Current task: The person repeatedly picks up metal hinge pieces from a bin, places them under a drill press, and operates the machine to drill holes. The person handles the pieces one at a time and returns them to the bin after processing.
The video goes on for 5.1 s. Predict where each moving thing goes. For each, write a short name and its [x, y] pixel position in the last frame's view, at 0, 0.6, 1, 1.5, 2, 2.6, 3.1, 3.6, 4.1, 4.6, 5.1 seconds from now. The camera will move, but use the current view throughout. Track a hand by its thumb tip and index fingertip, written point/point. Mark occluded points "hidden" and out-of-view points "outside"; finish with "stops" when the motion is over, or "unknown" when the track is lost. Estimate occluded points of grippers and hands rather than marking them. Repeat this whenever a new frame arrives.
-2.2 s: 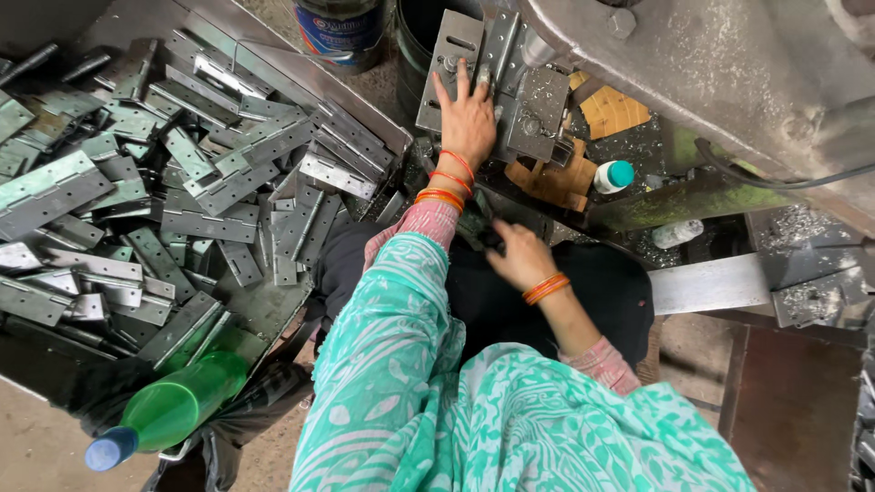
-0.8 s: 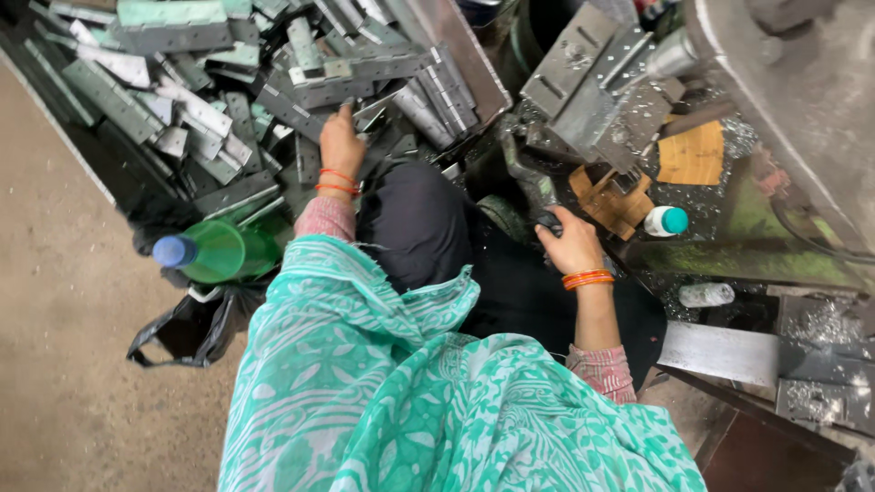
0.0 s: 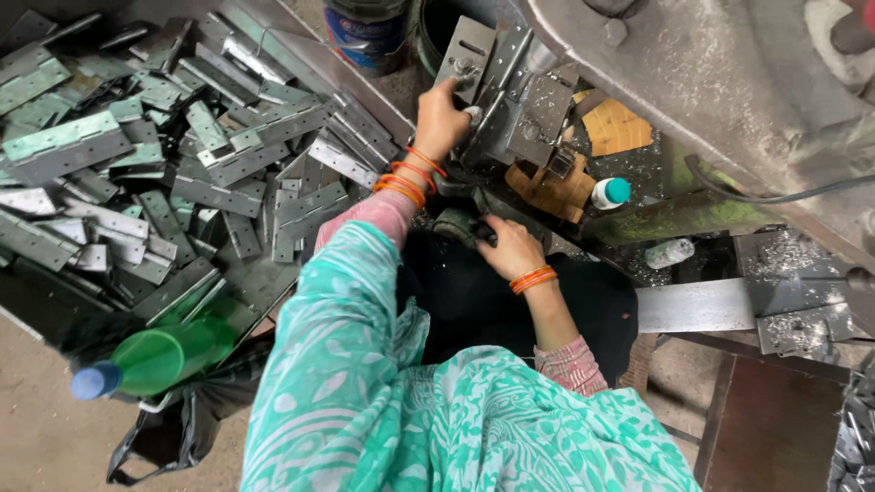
drill press lever with black grip: [480, 213] [485, 212] [478, 240] [492, 220] [490, 230] [477, 234] [478, 235] [479, 214] [481, 204] [498, 220] [498, 220]
steel hinge: [484, 120] [507, 94] [506, 95] [503, 80] [507, 74] [507, 69] [516, 54] [503, 62] [498, 115] [497, 107] [498, 108]
left hand: [470, 109]/[463, 74] [488, 151]/[483, 130] [494, 137]/[489, 128] [501, 132]/[496, 125] [501, 125]/[496, 121] [500, 118]/[492, 113] [504, 102]/[493, 101] [494, 115]/[485, 113] [478, 154]/[479, 138] [490, 117]/[493, 102] [489, 143]/[483, 118]
right hand: [479, 242]/[486, 216] [483, 241]/[490, 216] [471, 272]/[474, 245] [504, 241]/[507, 215] [489, 259]/[494, 232] [472, 272]/[476, 245] [476, 267]/[486, 239] [482, 248]/[488, 221] [482, 235]/[488, 211] [533, 169]/[542, 157] [500, 167]/[497, 144]

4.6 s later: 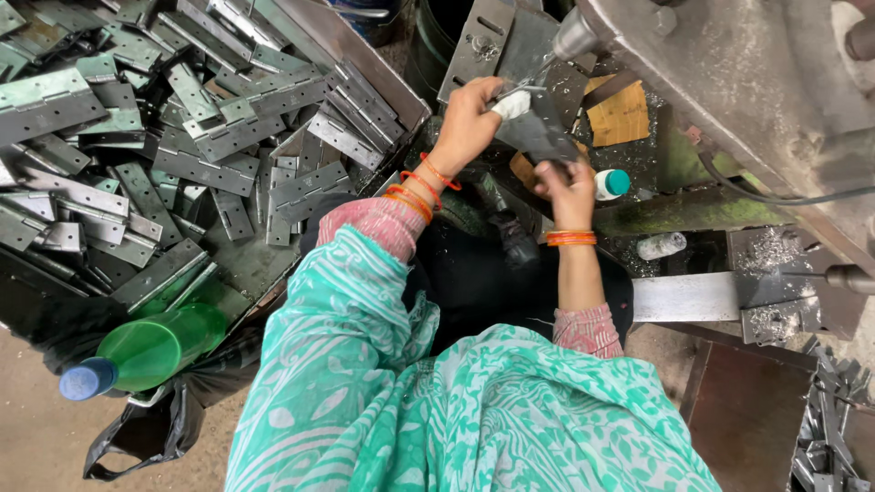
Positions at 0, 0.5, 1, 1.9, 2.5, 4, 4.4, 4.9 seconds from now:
drill press lever with black grip: [503, 219] [503, 219] [486, 222] [486, 216] [484, 221] [472, 219] [488, 211] [479, 231]
steel hinge: [520, 98] [515, 101] [517, 92] [519, 69] [515, 68] [518, 45] [532, 44] [539, 38]
left hand: [511, 109]/[515, 93] [501, 134]/[497, 108] [488, 134]/[500, 112] [497, 109]/[491, 107] [501, 111]/[495, 109] [502, 107]/[496, 99] [508, 95]/[498, 89] [497, 98]/[495, 77]
right hand: [545, 165]/[554, 153] [512, 160]/[512, 137] [477, 255]/[488, 226] [482, 252]/[489, 223] [475, 260]/[487, 230] [466, 256]/[472, 231] [490, 241]/[498, 212] [467, 258]/[471, 228]

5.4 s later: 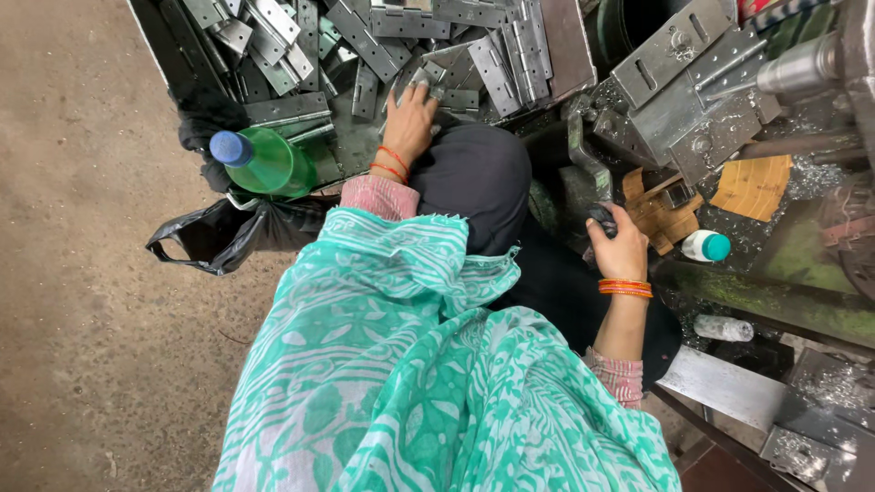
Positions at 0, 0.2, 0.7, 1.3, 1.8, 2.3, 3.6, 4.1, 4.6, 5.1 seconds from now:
drill press lever with black grip: [599, 186] [600, 184] [613, 189] [623, 208] [613, 207] [588, 223] [601, 211] [581, 216] [594, 214] [593, 212]
steel hinge: [446, 98] [449, 98] [452, 79] [697, 122] [703, 115] [710, 110] [730, 91] [744, 75] [751, 73] [753, 70]
left hand: [430, 120]/[435, 96] [436, 124]/[438, 90] [439, 94]/[437, 52] [661, 156]/[664, 144] [640, 149]/[664, 148] [664, 131]/[667, 121] [678, 123]/[672, 119] [687, 119]/[683, 107] [694, 110]/[684, 102] [702, 114]/[690, 98]
right hand: [590, 221]/[603, 205] [592, 221]/[605, 202] [598, 227]/[610, 211] [602, 232]/[617, 213] [589, 236]/[610, 215] [559, 248]/[587, 225] [580, 238]/[603, 220] [552, 244]/[570, 225] [566, 249]/[590, 227] [568, 243]/[589, 222]

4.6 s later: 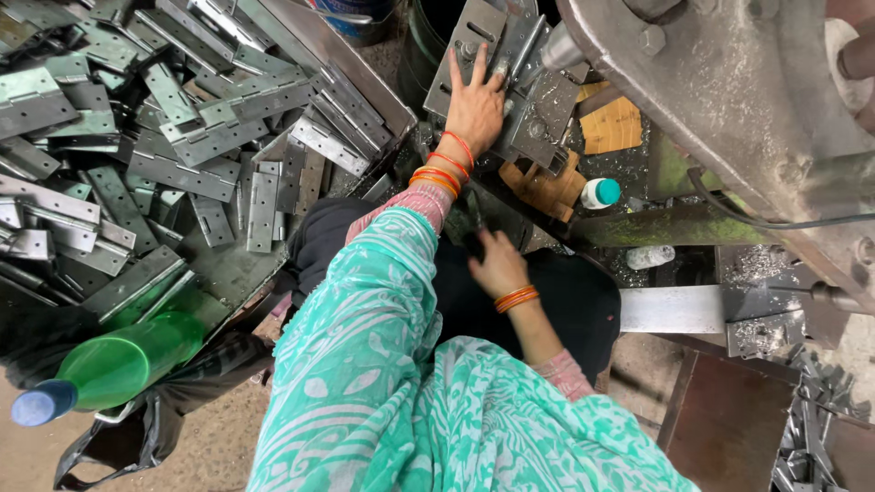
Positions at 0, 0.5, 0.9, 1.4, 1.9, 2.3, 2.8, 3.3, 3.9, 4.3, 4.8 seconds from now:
drill press lever with black grip: [476, 221] [473, 221] [485, 204] [499, 222] [499, 222] [499, 222] [475, 224] [474, 236] [474, 235] [487, 206] [475, 230]
steel hinge: [524, 55] [520, 52] [498, 101] [509, 119] [499, 121] [506, 100] [506, 86] [512, 77] [522, 59] [527, 45] [537, 33]
left hand: [502, 100]/[493, 95] [508, 102]/[494, 92] [482, 154]/[480, 141] [494, 143]/[496, 127] [483, 107]/[485, 74] [484, 141]/[489, 123] [485, 129]/[484, 121] [491, 116]/[490, 107] [502, 103]/[499, 101] [505, 101]/[492, 96] [516, 93]/[506, 75]
right hand: [471, 263]/[480, 233] [468, 259]/[476, 231] [479, 238]/[482, 216] [519, 195]/[538, 168] [516, 172]/[518, 154] [506, 202]/[511, 178] [465, 262]/[477, 231] [460, 267]/[473, 236] [461, 270]/[473, 237] [484, 239]/[493, 213] [464, 262]/[471, 236]

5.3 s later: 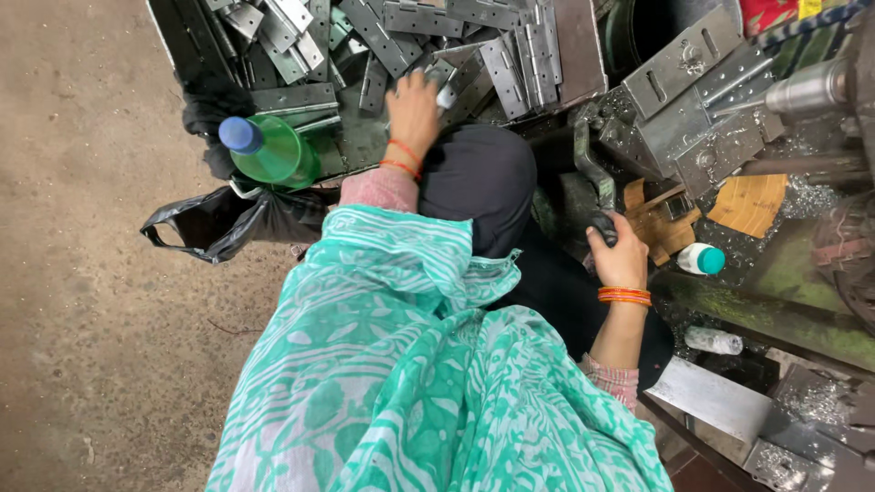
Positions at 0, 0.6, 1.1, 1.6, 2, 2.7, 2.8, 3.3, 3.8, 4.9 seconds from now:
drill press lever with black grip: [602, 191] [597, 187] [597, 184] [602, 187] [612, 193] [626, 215] [625, 215] [591, 229] [619, 211] [589, 229]
steel hinge: [429, 85] [421, 90] [418, 93] [373, 73] [415, 22] [711, 136] [713, 134] [723, 122] [721, 118] [739, 103]
left hand: [434, 113]/[432, 86] [410, 131]/[411, 103] [401, 135]/[405, 107] [388, 108]/[376, 78] [429, 55]/[422, 13] [663, 171]/[675, 145] [661, 163]/[668, 145] [666, 148]/[668, 140] [679, 141]/[669, 133] [691, 136]/[686, 130]
right hand: [590, 228]/[607, 211] [589, 228]/[605, 211] [590, 226]/[605, 209] [589, 226]/[604, 208] [594, 235]/[610, 219] [599, 244]/[621, 225] [596, 244]/[620, 223] [557, 255]/[586, 230] [596, 241]/[616, 223] [564, 253]/[582, 238]

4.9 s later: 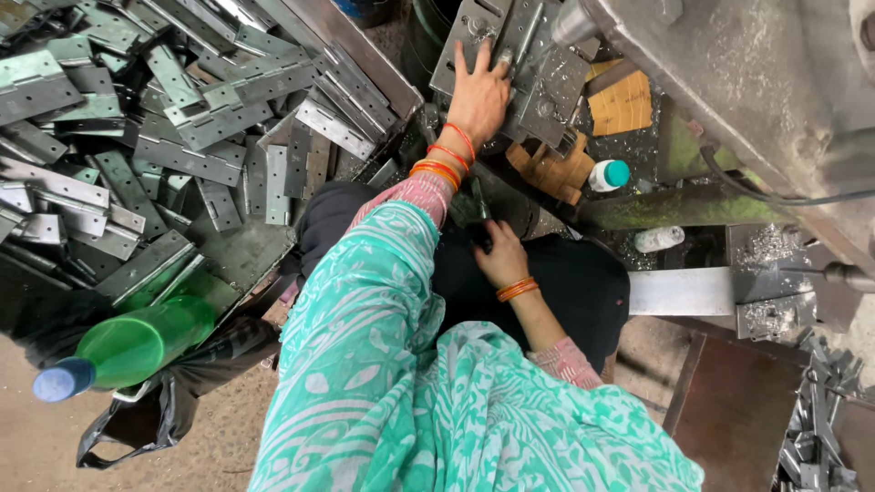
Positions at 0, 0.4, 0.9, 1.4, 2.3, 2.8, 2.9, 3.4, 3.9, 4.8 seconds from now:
drill press lever with black grip: [483, 216] [489, 194] [486, 202] [475, 215] [476, 219] [491, 193] [492, 192] [507, 210] [507, 210] [487, 222]
steel hinge: [525, 44] [526, 51] [527, 43] [524, 34] [537, 32] [511, 89] [511, 95] [525, 104] [517, 109] [521, 82]
left hand: [508, 93]/[502, 89] [503, 100]/[497, 92] [499, 94]/[499, 85] [507, 97]/[503, 81] [518, 79]/[508, 65] [486, 140]/[483, 130] [482, 146]/[485, 128] [499, 122]/[504, 100] [487, 106]/[499, 61] [495, 123]/[495, 113]
right hand: [476, 248]/[484, 225] [487, 231]/[493, 206] [481, 233]/[489, 205] [463, 250]/[470, 227] [467, 257]/[476, 228] [482, 227]/[487, 203] [484, 226]/[488, 203] [531, 180]/[550, 151] [530, 157]/[534, 135] [475, 254]/[486, 224]

